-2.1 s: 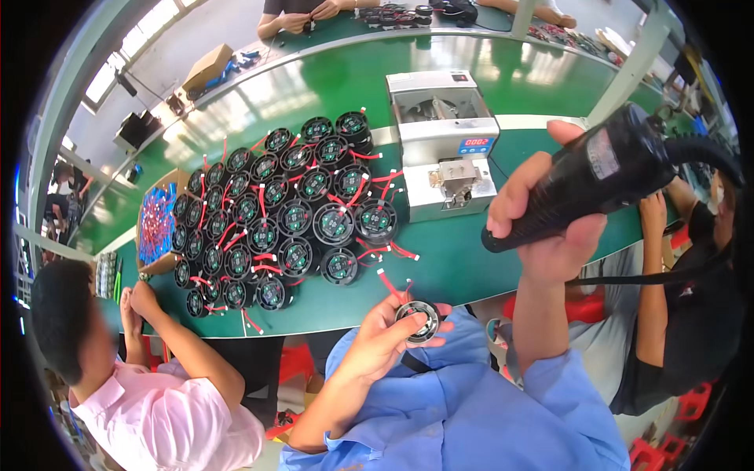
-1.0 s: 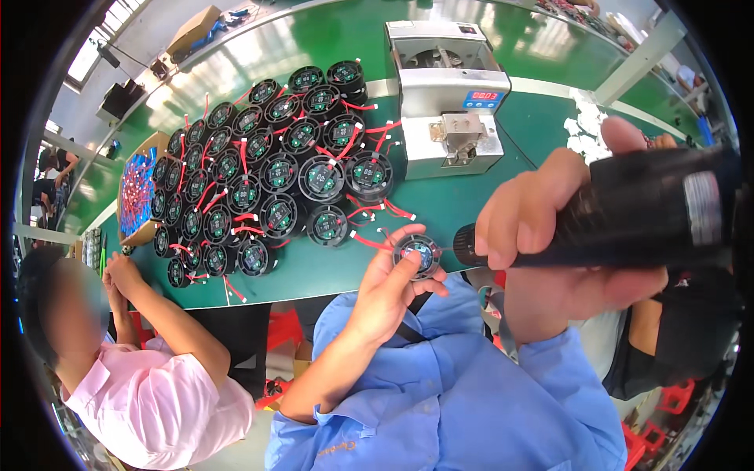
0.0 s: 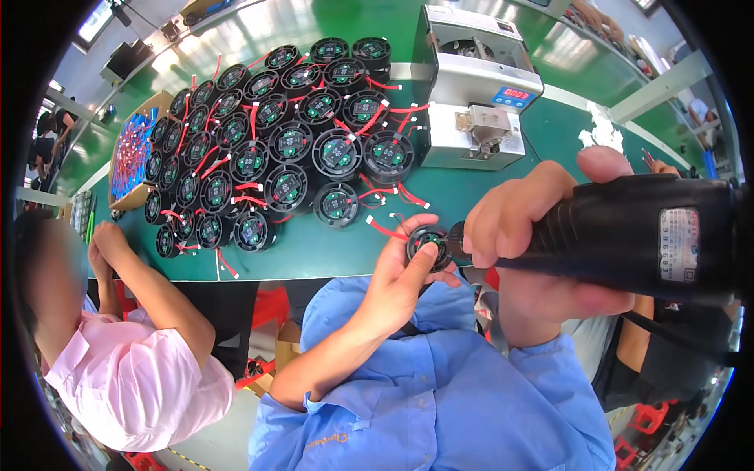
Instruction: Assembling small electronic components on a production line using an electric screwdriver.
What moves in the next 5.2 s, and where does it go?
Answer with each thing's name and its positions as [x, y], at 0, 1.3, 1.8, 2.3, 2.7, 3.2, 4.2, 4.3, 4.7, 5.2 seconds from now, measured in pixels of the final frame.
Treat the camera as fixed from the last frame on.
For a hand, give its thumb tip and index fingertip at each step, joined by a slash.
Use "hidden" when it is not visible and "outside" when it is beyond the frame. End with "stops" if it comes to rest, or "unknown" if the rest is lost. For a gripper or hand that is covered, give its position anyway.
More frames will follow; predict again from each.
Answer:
black electric screwdriver: [613, 235] [622, 133] [587, 119] [586, 113] [585, 110] [586, 122] [598, 115] [600, 118] [599, 105] [542, 96]
round black housing with circuit board and red wires: [429, 248] [185, 222] [122, 208] [171, 122] stops
left hand: [434, 243]/[436, 216] [145, 220]/[161, 185] [98, 206]/[107, 189] [156, 109]/[158, 118] [77, 213]/[85, 208] outside outside [291, 316]/[317, 318] [326, 247]/[352, 229] [419, 287]/[408, 291]
right hand: [634, 328]/[587, 115] [550, 141]/[569, 132] [522, 135]/[550, 114] [522, 138]/[544, 121] [515, 139]/[551, 110] [516, 146]/[552, 119] [530, 136]/[563, 106] [532, 137]/[563, 111] [532, 133]/[552, 115] [502, 139]/[549, 111]

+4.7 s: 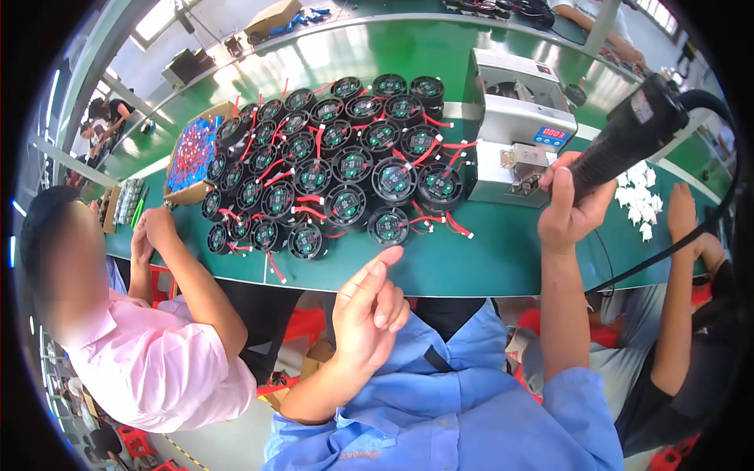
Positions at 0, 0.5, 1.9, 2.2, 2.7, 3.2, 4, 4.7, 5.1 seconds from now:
black electric screwdriver: [622, 139] [573, 135] [626, 158] [627, 168] [631, 199] [627, 206] [568, 133] [597, 211] [594, 235]
round black housing with circuit board and red wires: [574, 94] [574, 94] [574, 94] [574, 94] [574, 94] [541, 66] [722, 325] [496, 381] [438, 396]
left hand: [375, 267]/[400, 254] [457, 315]/[446, 318] [479, 290]/[483, 277] [440, 5]/[439, 23] [514, 70]/[497, 77] [510, 86]/[509, 92] [512, 221]/[508, 177] [500, 281]/[509, 226] [483, 278]/[493, 244]
right hand: [564, 170]/[582, 152] [538, 177]/[579, 148] [574, 174]/[603, 154] [580, 177]/[598, 171] [590, 192]/[618, 180] [582, 193]/[611, 177] [554, 213]/[565, 190] [522, 270]/[524, 246] [517, 280]/[519, 252]

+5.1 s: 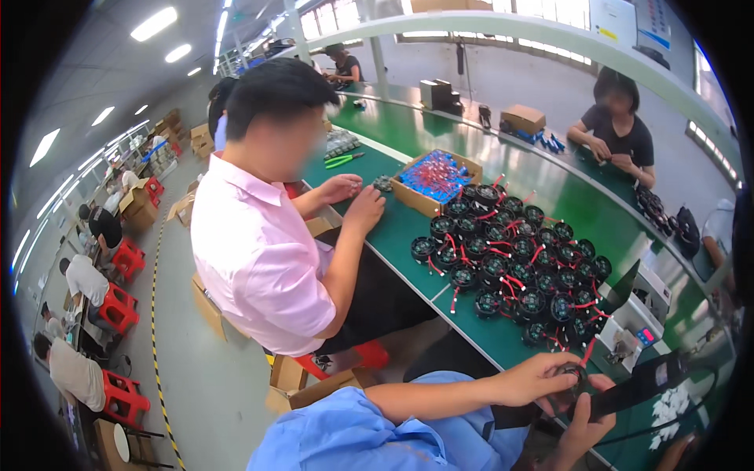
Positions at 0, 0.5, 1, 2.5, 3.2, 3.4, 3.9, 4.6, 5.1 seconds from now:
black electric screwdriver: [636, 386] [669, 401] [661, 382] [644, 394] [648, 375] [651, 379] [650, 374] [646, 363] [670, 385]
round black housing with circuit board and red wires: [567, 384] [555, 372] [547, 371] [559, 372] [565, 357] [568, 363] [568, 360] [565, 363] [558, 375]
left hand: [573, 375]/[584, 365] [544, 379]/[552, 371] [537, 383]/[546, 373] [559, 379]/[565, 373] [560, 368]/[565, 365] [559, 374]/[565, 371] [559, 367]/[565, 369] [559, 371]/[564, 372] [549, 393]/[557, 378]
right hand: [584, 391]/[593, 378] [662, 421]/[679, 364] [651, 422]/[680, 332] [661, 415]/[677, 351] [655, 420]/[685, 333] [652, 425]/[683, 335] [650, 417]/[678, 330] [637, 410]/[653, 325] [678, 418]/[692, 342]

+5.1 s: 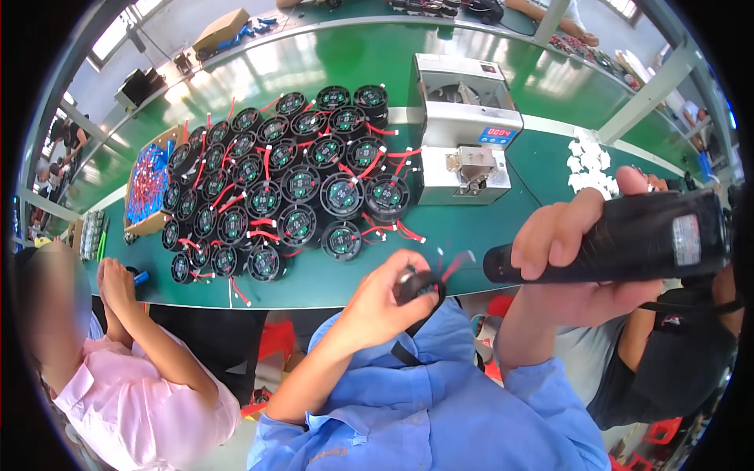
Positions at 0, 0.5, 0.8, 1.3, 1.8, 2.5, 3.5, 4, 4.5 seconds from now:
black electric screwdriver: [619, 239] [626, 151] [554, 65] [614, 205] [597, 265] [578, 270] [591, 231] [594, 217] [571, 133]
round black housing with circuit board and red wires: [417, 290] [414, 295] [418, 294] [426, 274] [421, 274] [422, 277] [427, 276] [418, 281] [402, 272]
left hand: [433, 294]/[428, 268] [429, 298]/[437, 261] [434, 301]/[441, 264] [437, 281]/[442, 256] [431, 273]/[438, 255] [429, 271]/[437, 255] [434, 270]/[441, 258] [423, 300]/[431, 257] [414, 306]/[414, 244]
right hand: [663, 290]/[620, 148] [658, 188]/[607, 83] [556, 69]/[530, 54] [669, 257]/[608, 108] [643, 344]/[622, 155] [635, 378]/[611, 141] unknown

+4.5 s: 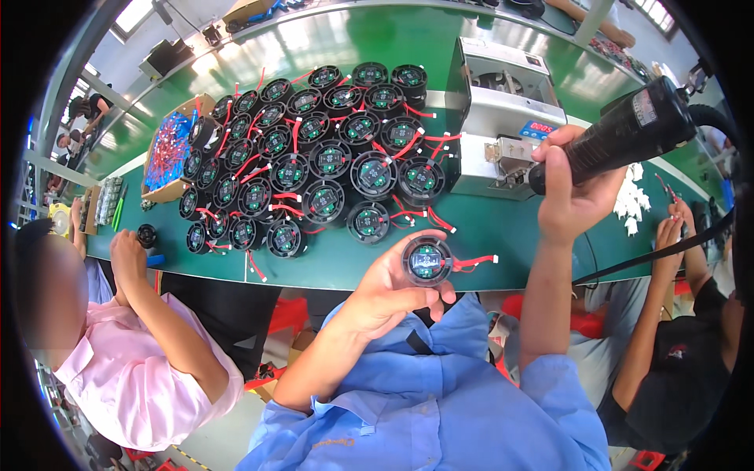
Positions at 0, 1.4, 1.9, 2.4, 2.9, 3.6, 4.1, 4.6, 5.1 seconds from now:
black electric screwdriver: [615, 139] [593, 150] [594, 145] [582, 164] [580, 176] [600, 181] [603, 173] [625, 194] [603, 162]
round black housing with circuit board and red wires: [426, 261] [210, 92] [214, 105] stops
left hand: [437, 299]/[442, 234] [219, 92]/[201, 92] [195, 64]/[174, 69] [580, 446]/[634, 399] [595, 348]/[613, 326] [492, 316]/[504, 304] [456, 294]/[466, 284] [468, 305]/[483, 277] [450, 290]/[471, 278]
right hand: [554, 148]/[590, 121] [536, 173]/[562, 155] [538, 169]/[560, 156] [545, 158]/[555, 151] [552, 165]/[554, 160] [552, 176]/[570, 156] [525, 181]/[564, 155] [568, 191]/[601, 166] [540, 167]/[580, 156]

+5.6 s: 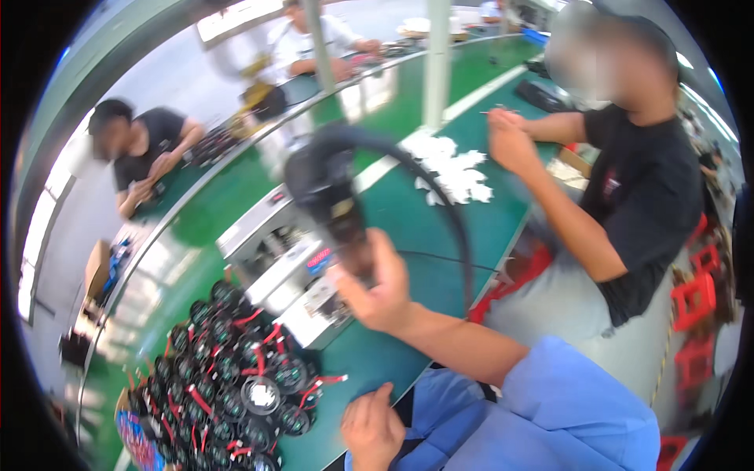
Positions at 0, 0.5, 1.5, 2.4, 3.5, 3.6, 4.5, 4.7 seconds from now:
black electric screwdriver: [332, 212] [390, 195] [400, 191] [372, 198] [412, 175] [408, 183] [419, 198] [411, 196]
round black housing with circuit board and red wires: [285, 184] [285, 184] [285, 184] [285, 184] [285, 184] [285, 184] [276, 203] [272, 200]
left hand: [386, 404]/[389, 386] [413, 406]/[405, 406] [412, 409]/[406, 410] [397, 412]/[401, 408] [217, 215]/[220, 220] [237, 202]/[238, 214] [274, 207]/[281, 216] [277, 211]/[282, 216]
right hand: [338, 269]/[349, 244] [356, 258]/[360, 219] [357, 260]/[363, 220] [347, 270]/[355, 233] [368, 219]/[382, 186] [371, 218]/[382, 189] [380, 221]/[389, 196] [372, 221]/[379, 198]

